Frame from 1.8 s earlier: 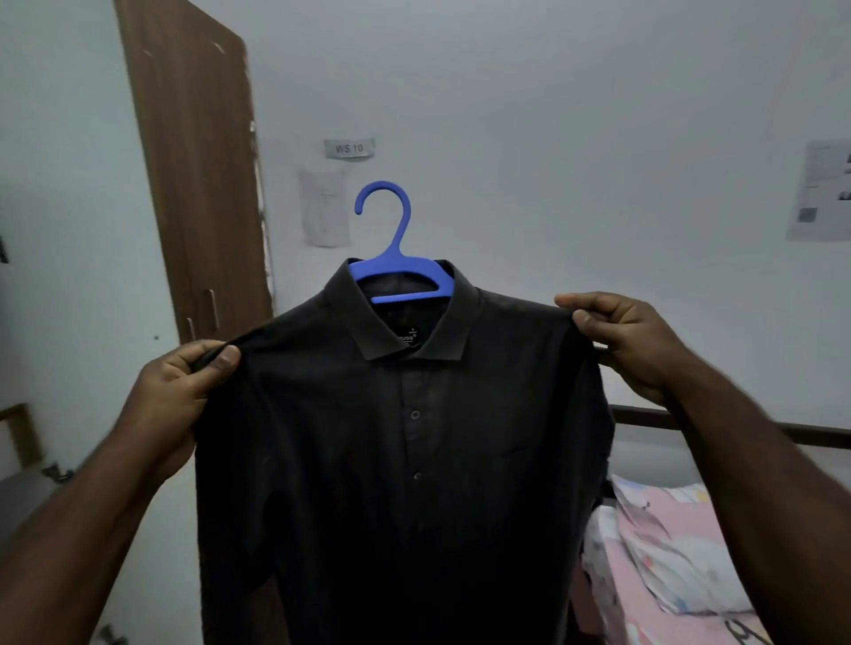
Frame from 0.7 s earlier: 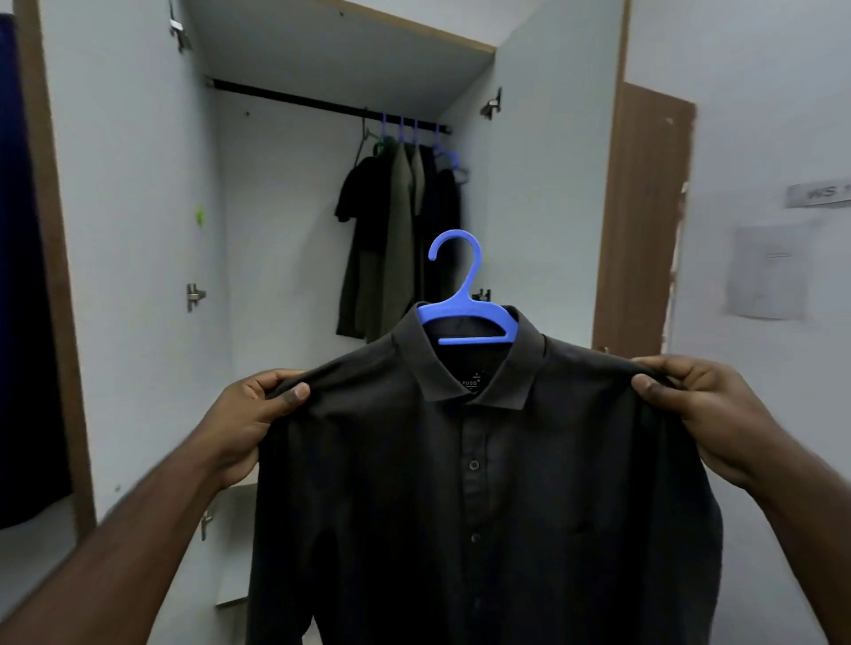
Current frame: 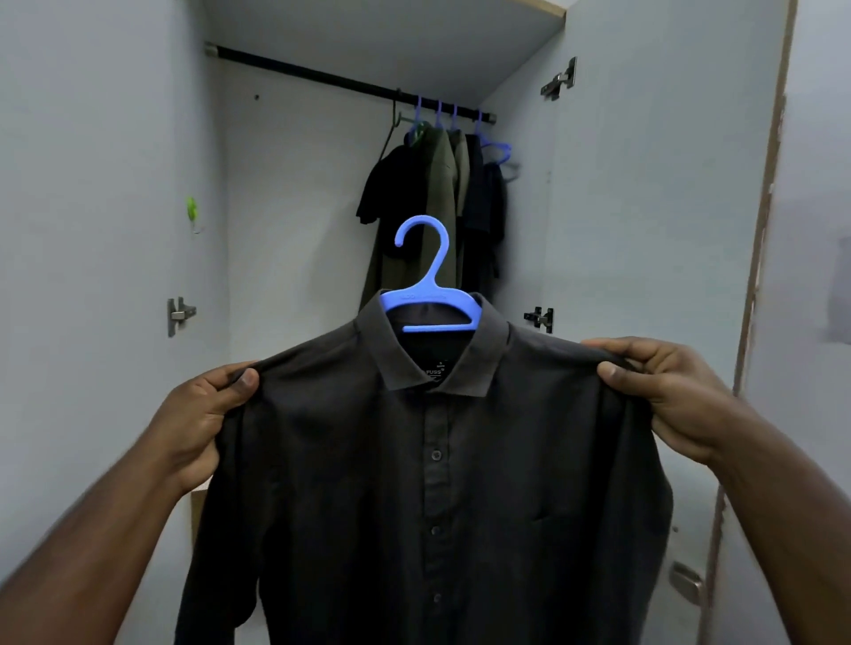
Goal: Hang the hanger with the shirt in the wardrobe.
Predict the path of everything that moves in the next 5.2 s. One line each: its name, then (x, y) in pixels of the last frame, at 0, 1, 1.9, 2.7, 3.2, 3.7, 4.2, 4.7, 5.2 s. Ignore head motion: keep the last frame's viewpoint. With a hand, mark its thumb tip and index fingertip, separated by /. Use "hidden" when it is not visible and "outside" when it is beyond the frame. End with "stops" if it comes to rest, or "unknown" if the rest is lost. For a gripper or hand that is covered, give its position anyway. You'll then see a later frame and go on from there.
black button-up shirt on blue hanger: (436, 492) (400, 377) (374, 287) (389, 227) (394, 228) (399, 229) (376, 260) stops
left hand: (256, 374)/(274, 365) (282, 295)/(285, 280) (282, 225)/(290, 216) (322, 154)/(318, 143) (349, 164)/(352, 161) (347, 175)/(351, 172) (342, 230)/(346, 224) (358, 307)/(363, 302) (373, 360)/(378, 357)
right hand: (605, 373)/(583, 352) (482, 296)/(470, 283) (437, 209)/(432, 200) (418, 123)/(414, 119) unknown

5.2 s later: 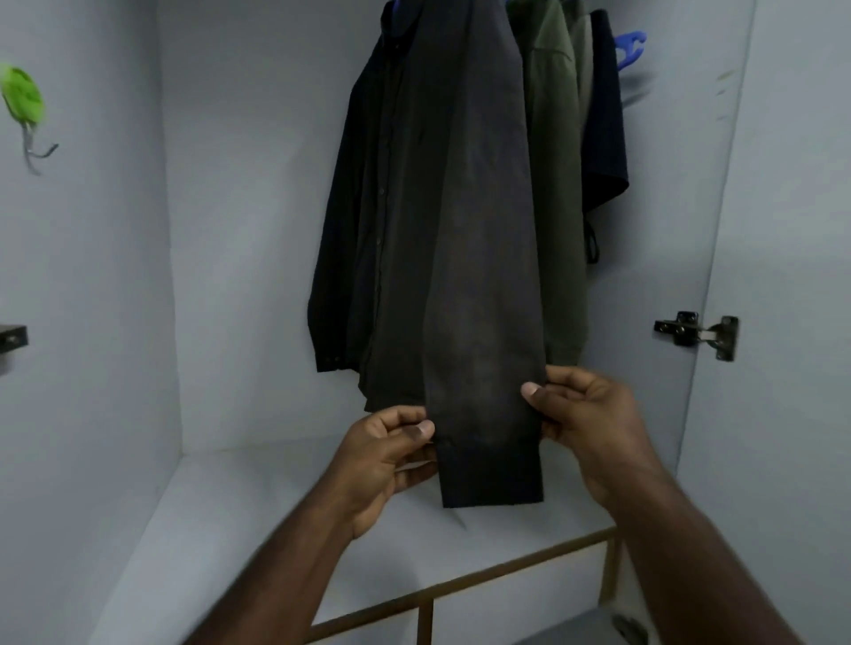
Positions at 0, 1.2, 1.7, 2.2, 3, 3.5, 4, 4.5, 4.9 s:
black button-up shirt on blue hanger: (432, 226) (506, 217) (496, 196) (409, 212) (377, 218) (389, 214) (422, 221) (435, 217) (429, 222)
left hand: (430, 428)/(437, 417) (652, 430)/(643, 409) (641, 350)/(627, 341) (330, 384)/(354, 373) (285, 375)/(295, 384) (306, 372)/(307, 370) (375, 381)/(359, 378) (443, 384)/(435, 382) (450, 352)/(461, 337)
right hand: (526, 389)/(526, 373) (758, 377)/(756, 361) (742, 393)/(781, 359) (427, 418)/(426, 412) (342, 424)/(351, 413) (363, 399)/(374, 397) (379, 393)/(384, 392) (452, 356)/(460, 333) (503, 350)/(505, 330)

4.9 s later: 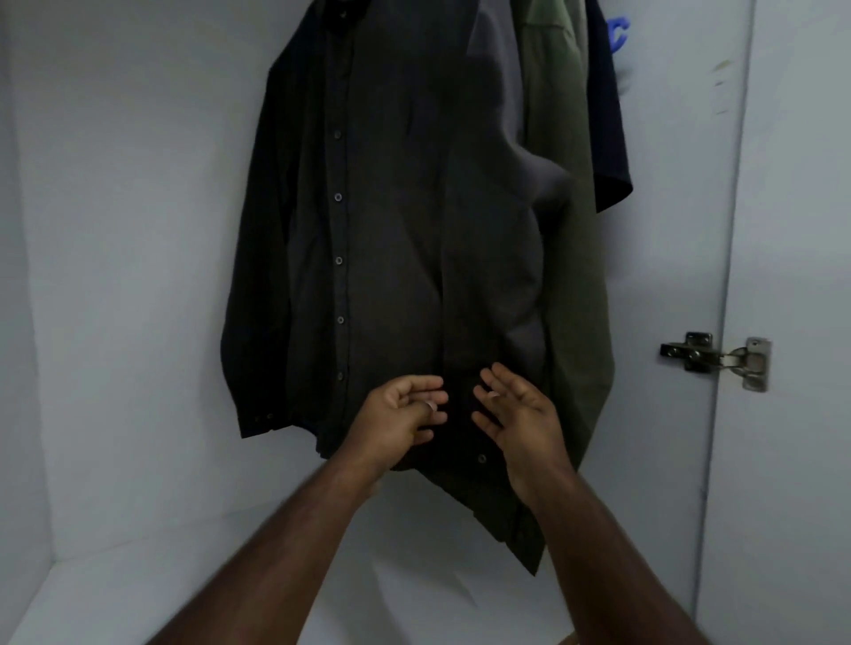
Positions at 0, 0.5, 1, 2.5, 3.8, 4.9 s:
black button-up shirt on blue hanger: (392, 233) (402, 229) (395, 223) (400, 229) (416, 228) (402, 229)
left hand: (429, 400)/(442, 380) (428, 385)/(438, 376) (211, 351)/(190, 338) (249, 372)/(251, 370) (331, 398)/(332, 392) (331, 407)/(330, 403)
right hand: (495, 393)/(495, 365) (532, 363)/(536, 338) (458, 328)/(458, 315) (290, 338)/(293, 344) (391, 377)/(395, 364) (354, 384)/(356, 354)

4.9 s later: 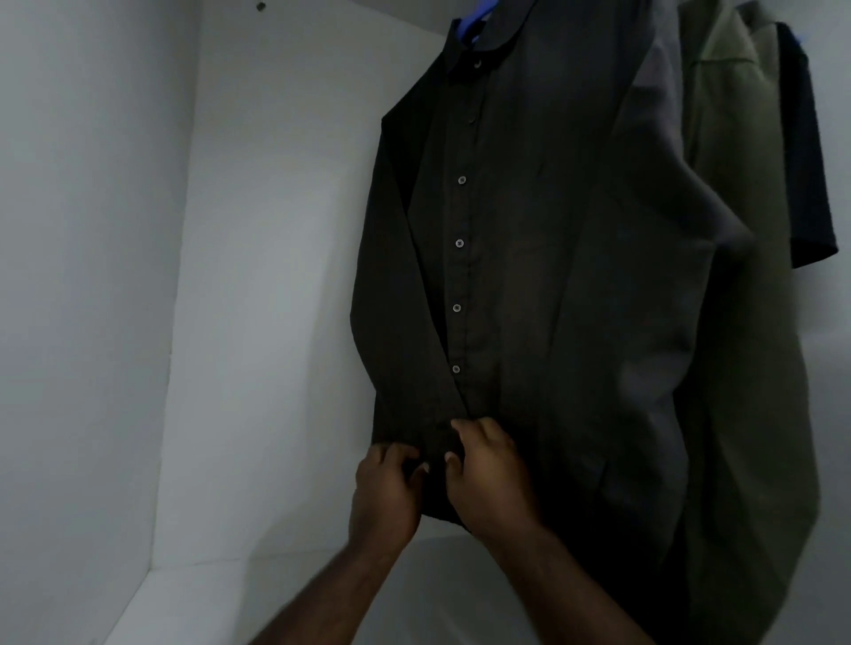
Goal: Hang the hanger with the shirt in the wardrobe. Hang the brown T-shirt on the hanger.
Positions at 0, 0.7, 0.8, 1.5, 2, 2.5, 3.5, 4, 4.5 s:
black button-up shirt on blue hanger: (519, 279) (546, 271) (546, 271) (546, 271) hidden hidden hidden hidden hidden
left hand: (420, 464)/(419, 458) (484, 554)/(457, 455) (517, 577)/(489, 464) outside unknown
right hand: (450, 445)/(454, 410) (484, 547)/(490, 454) (526, 563)/(526, 466) unknown

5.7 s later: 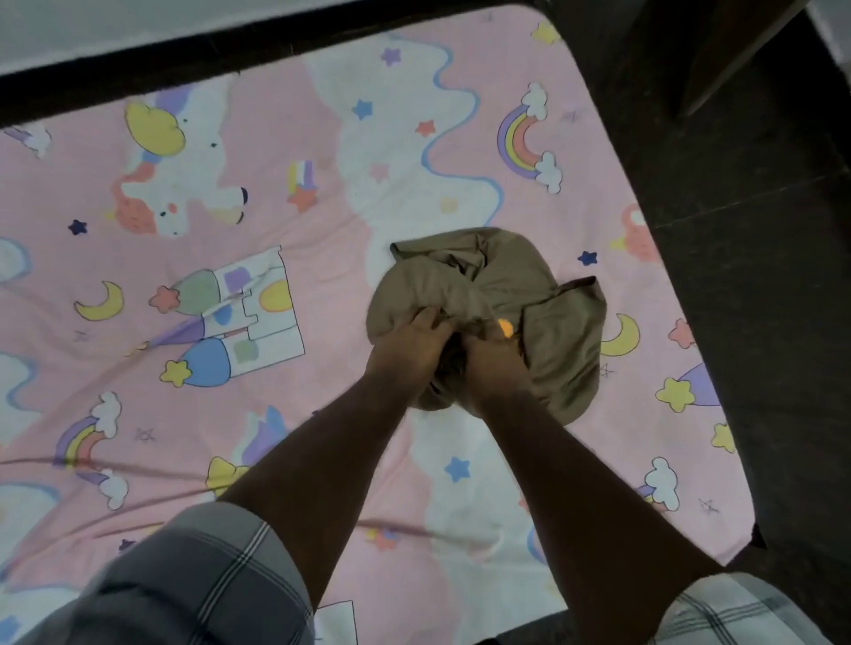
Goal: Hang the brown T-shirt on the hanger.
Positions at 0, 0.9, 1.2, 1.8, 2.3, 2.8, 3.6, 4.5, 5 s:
brown T-shirt with orange print: (487, 313) outside outside (64, 508) outside (60, 457) outside outside outside
left hand: (451, 348)/(453, 318) outside outside (131, 568)/(158, 535) outside outside outside outside unknown
right hand: (453, 364)/(459, 340) outside (69, 637)/outside (129, 537)/(110, 533) (56, 413)/(56, 404) (109, 370)/(123, 372) outside (66, 508)/(56, 501) unknown

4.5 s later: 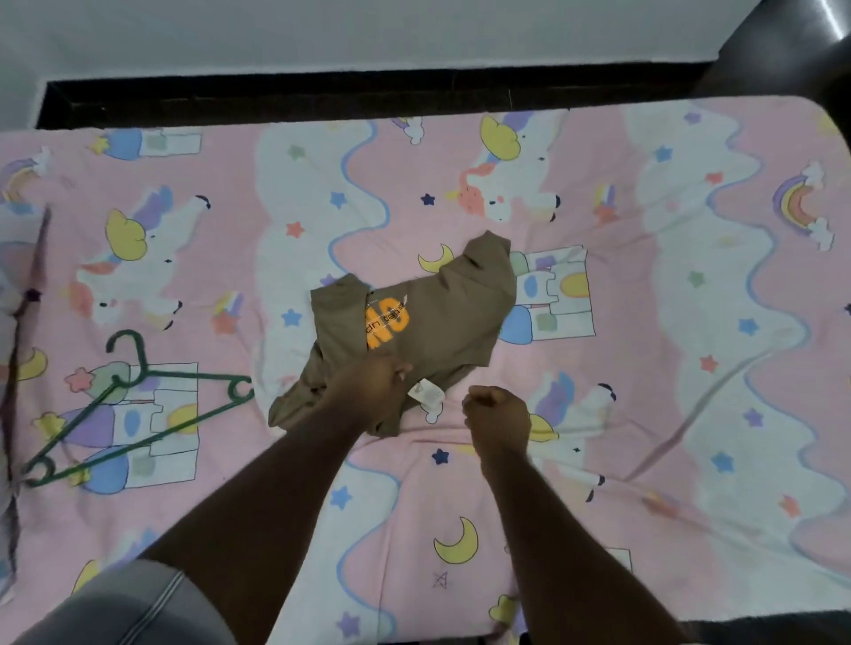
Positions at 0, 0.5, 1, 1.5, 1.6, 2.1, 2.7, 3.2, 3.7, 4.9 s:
brown T-shirt with orange print: (399, 332) (408, 337) (416, 342) (472, 343) (493, 339) (601, 261) hidden (561, 373) (450, 363) (410, 343)

